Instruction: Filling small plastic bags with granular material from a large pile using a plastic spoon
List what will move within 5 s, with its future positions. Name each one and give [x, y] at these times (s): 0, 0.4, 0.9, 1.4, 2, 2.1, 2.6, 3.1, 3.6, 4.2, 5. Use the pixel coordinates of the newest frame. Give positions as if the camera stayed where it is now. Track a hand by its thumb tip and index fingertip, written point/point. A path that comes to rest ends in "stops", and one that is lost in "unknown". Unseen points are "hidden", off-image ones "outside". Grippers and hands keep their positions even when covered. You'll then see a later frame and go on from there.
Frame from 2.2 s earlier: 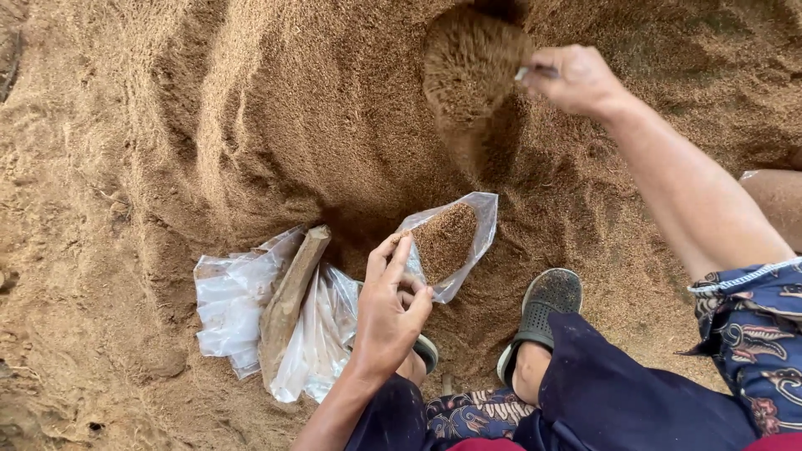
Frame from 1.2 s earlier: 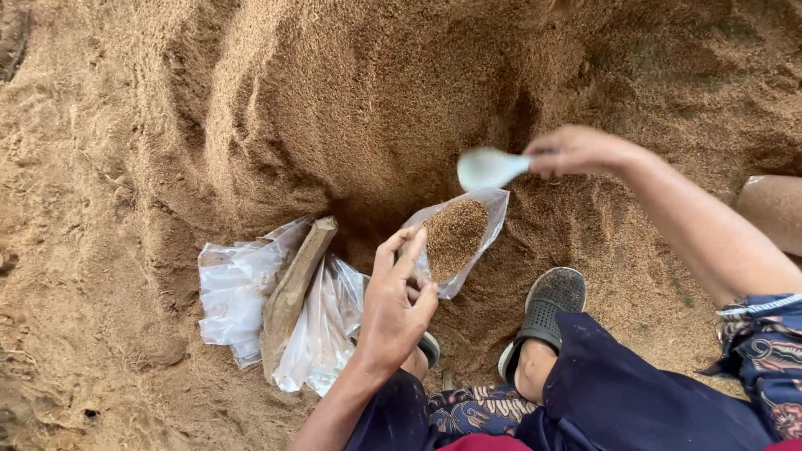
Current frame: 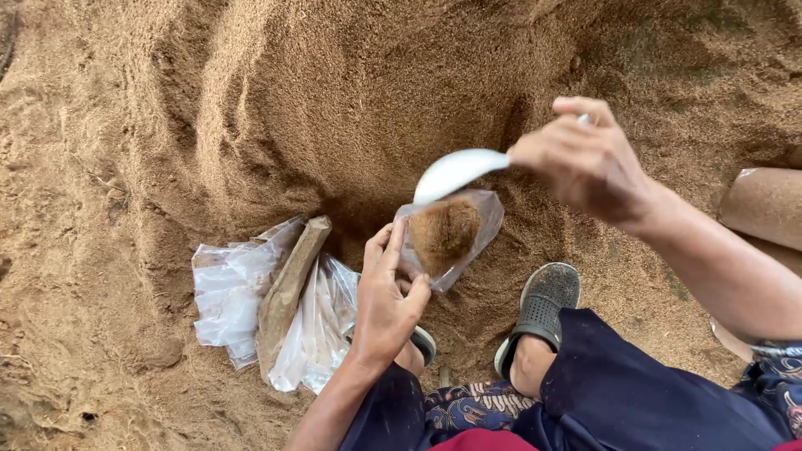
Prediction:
white plastic spoon: [479, 163] [600, 67] [510, 98] [503, 214] [510, 144] [507, 174] [501, 56] [486, 194] [547, 151] [515, 54] [500, 99]
left hand: [421, 282]/[404, 217] [426, 284]/[413, 222] [428, 283]/[414, 218] [426, 285]/[412, 220] [424, 295]/[431, 236] [423, 296]/[429, 238] [418, 294]/[409, 224] [420, 288]/[403, 222] stops
right hand: [521, 148]/[512, 156] [609, 95]/[610, 75] [534, 113]/[520, 92] [529, 208]/[514, 206] [545, 139]/[535, 142] [532, 164]/[528, 163] [519, 64]/[511, 46] [522, 193]/[506, 190] [584, 150]/[571, 147] [538, 63]/[527, 51] [546, 101]/[535, 101]

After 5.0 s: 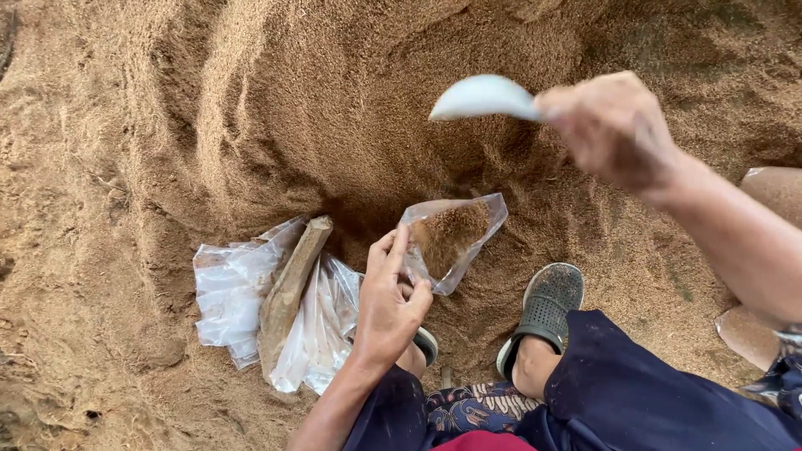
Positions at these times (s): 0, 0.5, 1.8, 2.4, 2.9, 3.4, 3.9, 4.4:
white plastic spoon: [504, 99] [548, 92] [464, 144] [500, 207] [591, 354] [520, 284] [540, 240] [562, 351]
clear plastic bag of granules: [451, 239] [454, 237] [452, 219] [490, 281] [540, 411] [501, 341] [494, 308] [534, 403]
left hand: [424, 286]/[405, 222] [426, 286]/[409, 221] [429, 269]/[427, 216] [415, 311]/[445, 287] [468, 421]/[487, 423] [466, 354]/[475, 344] [453, 317]/[419, 293] [483, 404]/[479, 406]
right hand: [551, 101]/[539, 101] [551, 104]/[548, 83] [488, 191]/[494, 167] [561, 251]/[557, 239] [641, 387]/[661, 397] [558, 328]/[564, 324] [543, 290]/[565, 274] [597, 392]/[604, 390]

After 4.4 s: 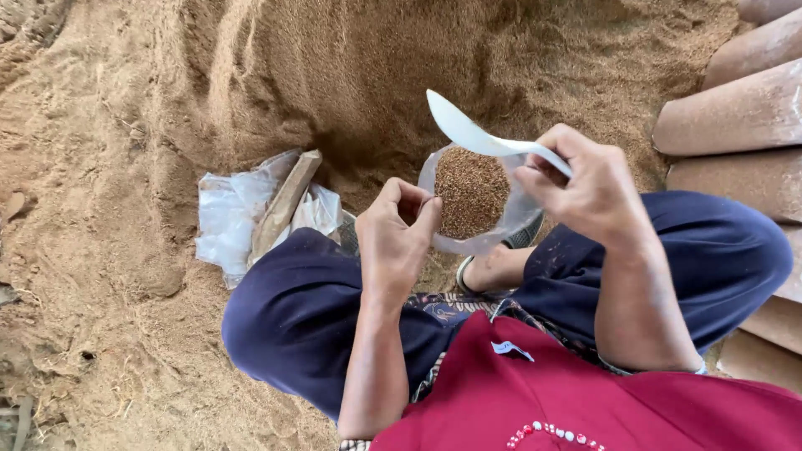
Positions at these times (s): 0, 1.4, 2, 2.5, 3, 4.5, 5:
white plastic spoon: [486, 142] [438, 146] [452, 148] [467, 152] [443, 142] [454, 136] [463, 130]
clear plastic bag of granules: [474, 195] [454, 195] [454, 191] [459, 192] [453, 196] [457, 197] [454, 189]
left hand: [437, 205]/[434, 208] [433, 213]/[406, 198] [415, 196]/[418, 191] [422, 201]/[425, 197] [440, 212]/[407, 197] [438, 210]/[393, 187] [422, 209]/[405, 176]
right hand: [516, 176]/[518, 168] [466, 174]/[476, 164] [481, 171]/[482, 167] [498, 182]/[501, 176] [463, 170]/[478, 164] [470, 167]/[488, 163] [481, 169]/[492, 167]

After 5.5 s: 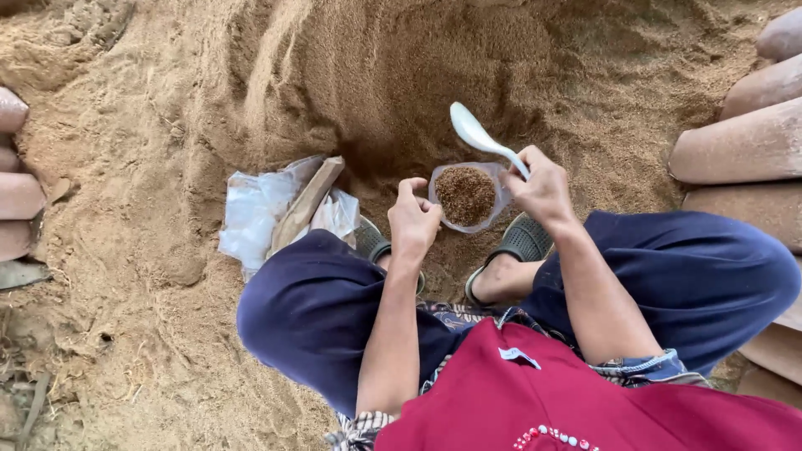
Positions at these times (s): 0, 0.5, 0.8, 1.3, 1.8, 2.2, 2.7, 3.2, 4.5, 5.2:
white plastic spoon: [482, 140] [461, 143] [472, 141] [507, 38] [556, 103] [491, 124] [466, 105] [467, 167] [477, 75] [488, 197]
left hand: [430, 214]/[419, 186] [454, 218]/[422, 196] [425, 217]/[408, 187] [408, 223]/[405, 224] [378, 240]/[374, 245] [344, 209]/[313, 199] [322, 188]/[307, 169] [328, 71]/[311, 19] [290, 80]/[274, 46] [293, 86]/[278, 44]
right hand: [500, 176]/[511, 177] [479, 175]/[493, 174] [490, 176]/[499, 177] [536, 51]/[529, 65] [575, 106]/[578, 108] [495, 132]/[494, 128] [488, 110]/[481, 113] [496, 159]/[488, 159] [493, 78]/[487, 80] [500, 171]/[506, 180]

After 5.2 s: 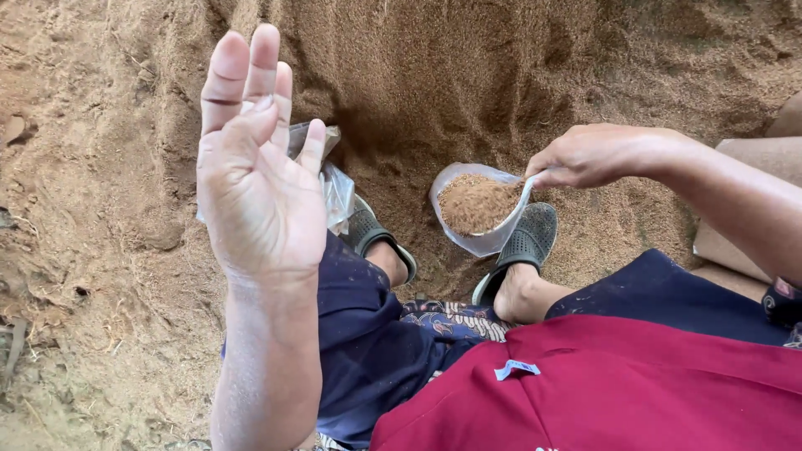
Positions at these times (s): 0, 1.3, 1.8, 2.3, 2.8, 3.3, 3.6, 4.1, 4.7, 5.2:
white plastic spoon: [514, 207] [531, 29] [551, 159] [511, 152] [500, 114] [526, 3] [549, 71] [507, 186] [556, 72] outside
left hand: [261, 114]/[230, 45] [285, 90]/[263, 34] [287, 153]/[261, 87] [301, 145]/[280, 88] [306, 109]/[296, 58] [301, 118]/[288, 64] [295, 134]/[277, 81] [299, 147]/[280, 97] [301, 142]/[288, 89] [304, 130]/[288, 78]
right hand: [535, 181]/[538, 186] [550, 44]/[540, 42] [590, 170]/[574, 163] [558, 124]/[555, 148] [526, 110]/[520, 110] [547, 14]/[541, 5] [578, 79]/[569, 75] [546, 150]/[551, 169] [569, 74]/[563, 69] [555, 7]/outside

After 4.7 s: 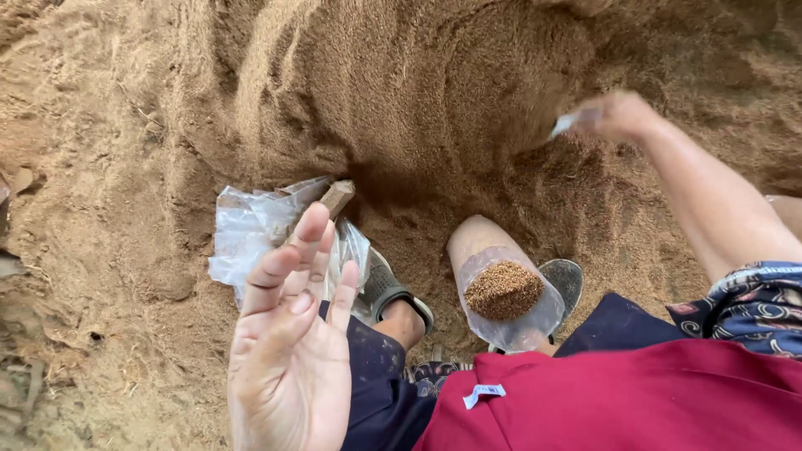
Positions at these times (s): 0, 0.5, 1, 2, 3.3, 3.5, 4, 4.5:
white plastic spoon: [561, 124] [544, 65] [568, 270] [491, 368] [454, 307] [456, 313] [501, 351] [486, 328]
clear plastic bag of granules: [501, 283] [501, 283] [501, 283] [479, 273] [475, 262] [476, 264] [486, 258] [490, 253]
left hand: [309, 316]/[292, 257] [312, 307]/[293, 257] [367, 407]/[349, 368] [471, 319]/[461, 331] [469, 311]/[481, 318] [470, 312]/[484, 320] [493, 313]/[499, 329] [501, 316]/[518, 329]
right hand: [575, 128]/[569, 121] [567, 80]/[559, 66] [607, 287]/[592, 270] [536, 386]/[525, 358] [484, 318]/[491, 311] [486, 322]/[488, 311] [543, 345]/[525, 334] [519, 331]/[514, 330]

